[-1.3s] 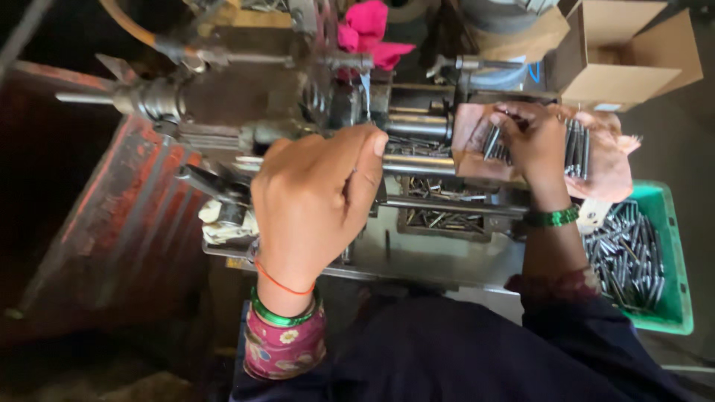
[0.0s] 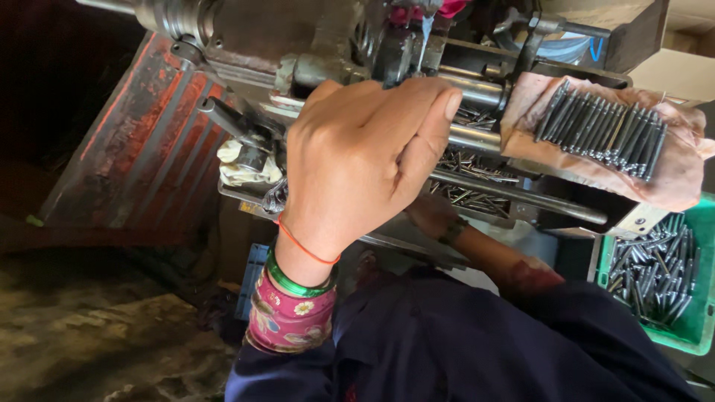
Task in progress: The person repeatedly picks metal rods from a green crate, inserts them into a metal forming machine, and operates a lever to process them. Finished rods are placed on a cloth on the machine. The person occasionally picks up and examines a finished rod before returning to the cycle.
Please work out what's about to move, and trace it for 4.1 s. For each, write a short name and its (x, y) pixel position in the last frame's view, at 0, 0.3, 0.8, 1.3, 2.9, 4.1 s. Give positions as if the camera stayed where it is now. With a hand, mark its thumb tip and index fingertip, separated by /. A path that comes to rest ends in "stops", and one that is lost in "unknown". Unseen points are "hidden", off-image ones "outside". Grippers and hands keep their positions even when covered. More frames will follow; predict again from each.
slim steel rod: hidden (440, 200) (534, 217) (584, 228) hidden hidden
left hand: (452, 97)/(443, 94) (447, 99)/(440, 104) (429, 101)/(428, 114) (419, 103)/(419, 113) (457, 104)/(441, 97) (449, 136)/(438, 134)
right hand: (403, 212)/(399, 199) (452, 216)/(444, 196) (542, 231)/(534, 204) (588, 244)/(589, 215) (335, 299)/(331, 292) (619, 105)/(635, 99)

